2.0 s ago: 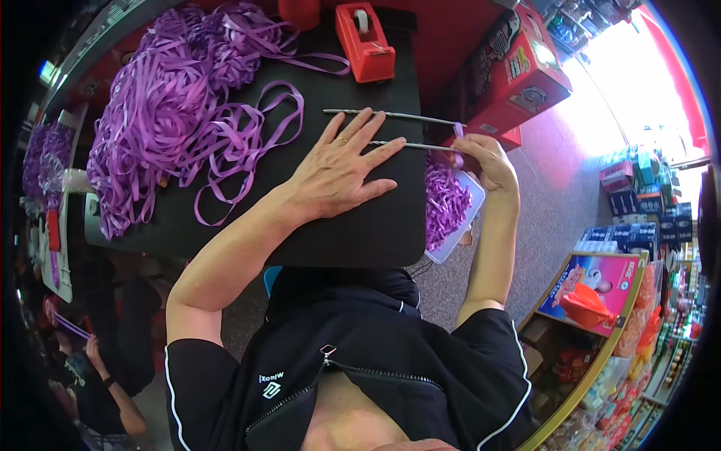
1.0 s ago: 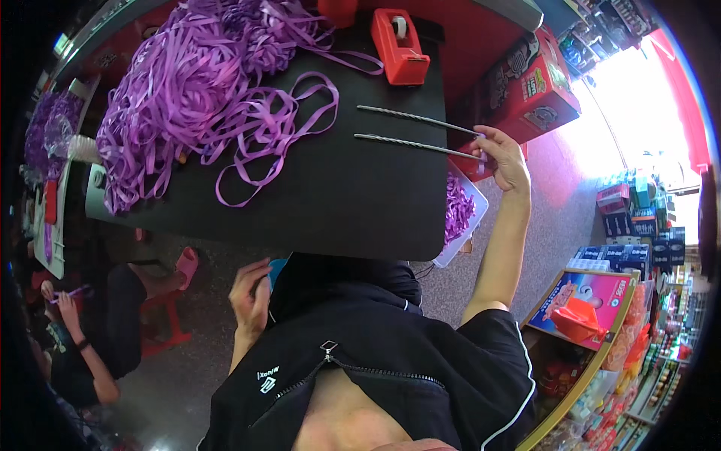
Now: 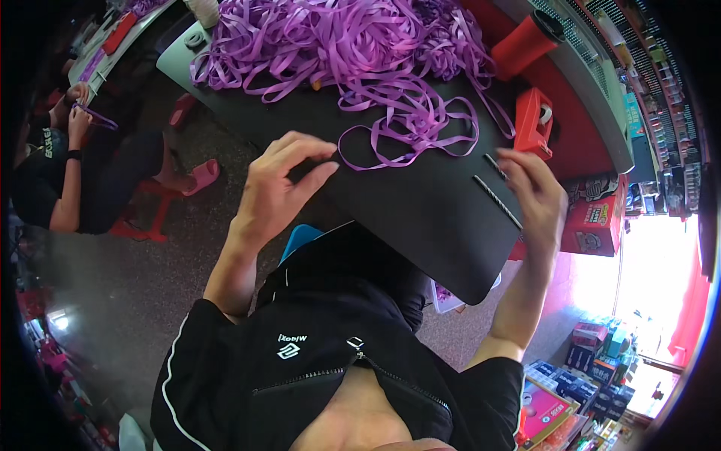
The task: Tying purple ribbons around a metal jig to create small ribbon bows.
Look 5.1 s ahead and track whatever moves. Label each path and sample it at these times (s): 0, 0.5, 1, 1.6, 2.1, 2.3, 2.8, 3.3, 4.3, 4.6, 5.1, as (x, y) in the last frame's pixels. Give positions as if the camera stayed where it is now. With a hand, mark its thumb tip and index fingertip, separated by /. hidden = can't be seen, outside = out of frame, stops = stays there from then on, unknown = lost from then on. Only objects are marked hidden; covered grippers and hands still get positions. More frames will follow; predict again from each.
purple ribbon loop: hidden (428, 50) (552, 86) (521, 246) (574, 292) (566, 301) (536, 305) (534, 277) (523, 223) (520, 221) (512, 219)
left hand: (324, 171)/(329, 157) (312, 187)/(316, 176) (413, 176)/(403, 98) (420, 212)/(424, 201) (507, 217)/(541, 195) (524, 293)/(546, 268) (539, 292)/(538, 289) (551, 263)/(564, 258) (535, 215)/(536, 209) stops
right hand: (512, 165)/(506, 154) outside (691, 160)/(677, 139) (618, 283)/(616, 273) (615, 296)/(608, 279) (628, 327)/(624, 305) (557, 324)/(563, 316) (544, 272)/(547, 269) (521, 222)/(526, 221) (525, 224)/(527, 219) (501, 221)/(503, 215)

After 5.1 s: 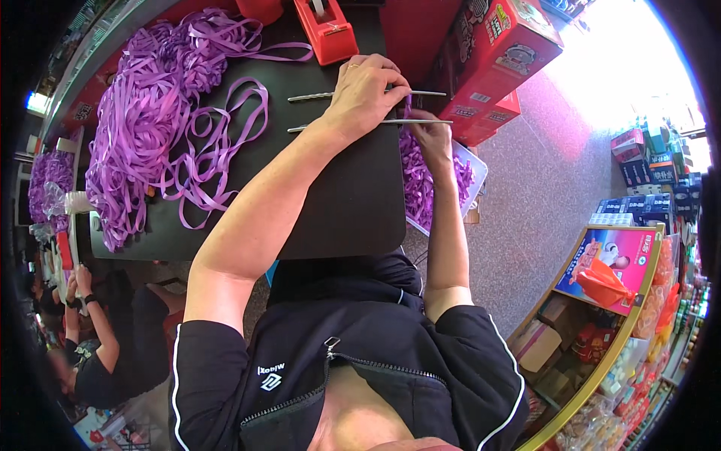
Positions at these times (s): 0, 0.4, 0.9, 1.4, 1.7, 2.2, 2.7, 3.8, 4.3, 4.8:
purple ribbon loop: (407, 113) (403, 130) (396, 141) (409, 166) (420, 195) (457, 152) (418, 59) (415, 145) (414, 110) (420, 93)
right hand: (407, 122)/(407, 114) (398, 170)/(398, 164) (392, 188)/(398, 182) (411, 241)/(412, 236) (419, 294)/(421, 286) (529, 279)/(494, 233) outside (443, 211)/(423, 211) (515, 117)/(453, 115) (436, 49)/(411, 62)

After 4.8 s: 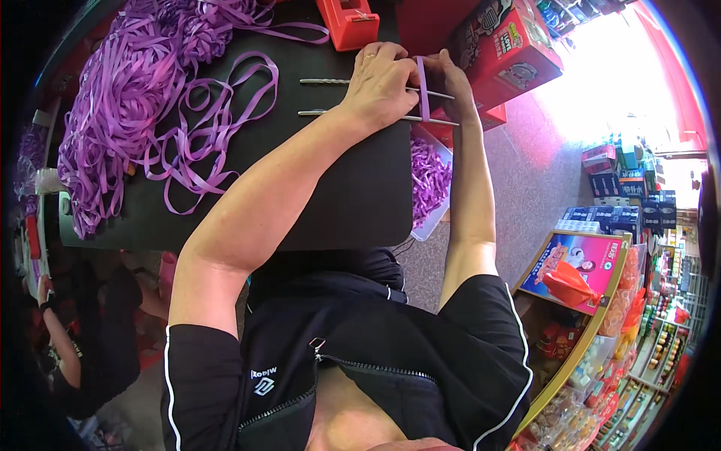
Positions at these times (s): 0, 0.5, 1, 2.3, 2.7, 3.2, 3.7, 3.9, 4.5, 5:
purple ribbon loop: (424, 92) (419, 108) (425, 113) (424, 111) hidden hidden hidden hidden hidden hidden
piece of clear tape: hidden hidden hidden hidden hidden outside (376, 17) stops
left hand: (410, 90)/(414, 81) (406, 90)/(414, 83) (416, 92)/(417, 83) (403, 71)/(427, 85) (406, 72)/(432, 86) (403, 68)/(436, 86) (414, 68)/(457, 75) (419, 70)/(459, 77) (410, 70)/(456, 77) (407, 70)/(446, 73)
right hand: (443, 53)/(415, 62) (443, 129)/(417, 130) (454, 103)/(424, 123) (413, 8)/(401, 11) outside/(369, 7) outside (382, 22)/(385, 30) stops

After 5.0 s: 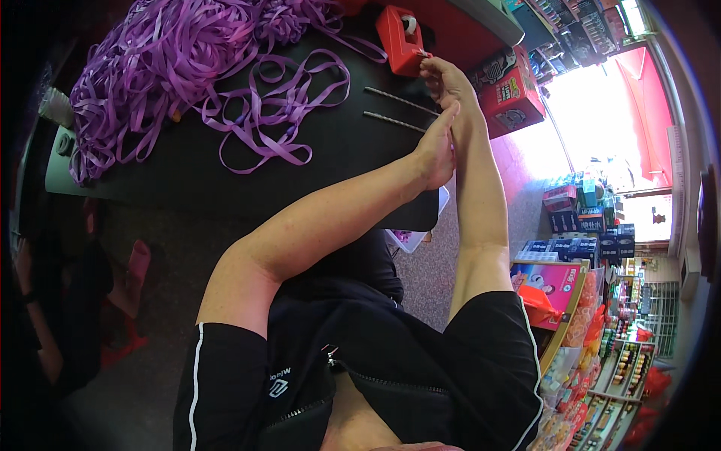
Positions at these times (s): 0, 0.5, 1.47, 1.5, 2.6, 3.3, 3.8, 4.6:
piece of clear tape: (424, 54) (425, 66) (474, 133) (474, 134) (449, 130) (455, 132) hidden hidden
left hand: (453, 101)/(470, 109) (453, 101)/(473, 114) (466, 127)/(463, 129) (466, 128)/(463, 129) (450, 112)/(449, 113) (452, 113)/(450, 114) (441, 113)/(443, 113) (442, 112)/(449, 114)
right hand: (423, 60)/(422, 64) (430, 70)/(426, 74) (488, 126)/(471, 126) (486, 129)/(470, 127) (445, 127)/(448, 135) (460, 126)/(451, 135) (431, 132)/(420, 118) (441, 132)/(432, 129)

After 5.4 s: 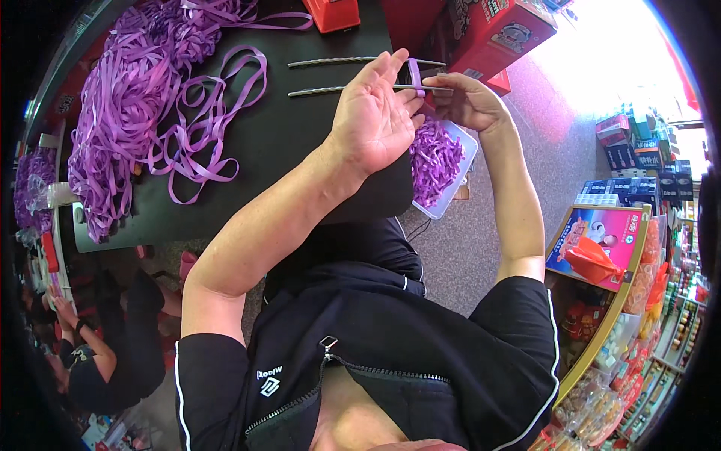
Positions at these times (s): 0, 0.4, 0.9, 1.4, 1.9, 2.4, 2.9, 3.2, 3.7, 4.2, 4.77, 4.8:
right hand: (440, 75)/(429, 81) (447, 69)/(439, 78) (448, 70)/(443, 80) (441, 72)/(434, 73) (440, 81)/(432, 89) (461, 63)/(454, 56) (427, 73)/(421, 75) (417, 60)/(410, 60) (451, 70)/(440, 61) (452, 85)/(445, 73) (420, 78)/(413, 71) (418, 78)/(412, 70)

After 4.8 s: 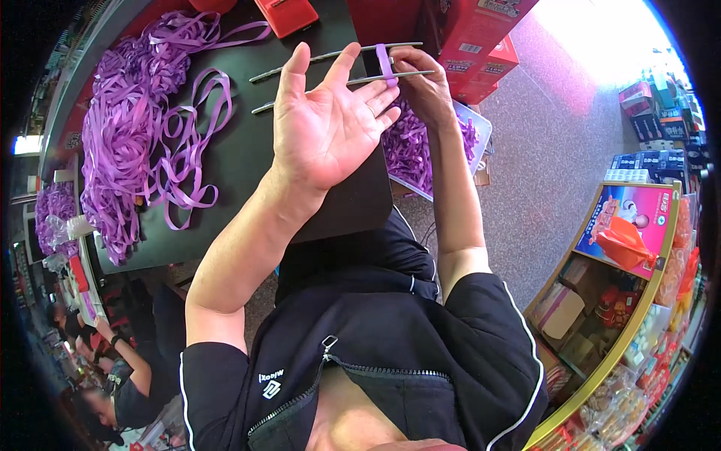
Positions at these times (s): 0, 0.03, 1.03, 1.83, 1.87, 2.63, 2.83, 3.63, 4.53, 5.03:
right hand: (400, 64)/(392, 57) (398, 64)/(390, 56) (412, 64)/(407, 59) (419, 50)/(401, 63) (415, 53)/(402, 63) (386, 73)/(377, 73) (367, 75)/(354, 74) (383, 72)/(363, 69) (391, 69)/(409, 65) (389, 53)/(401, 52)

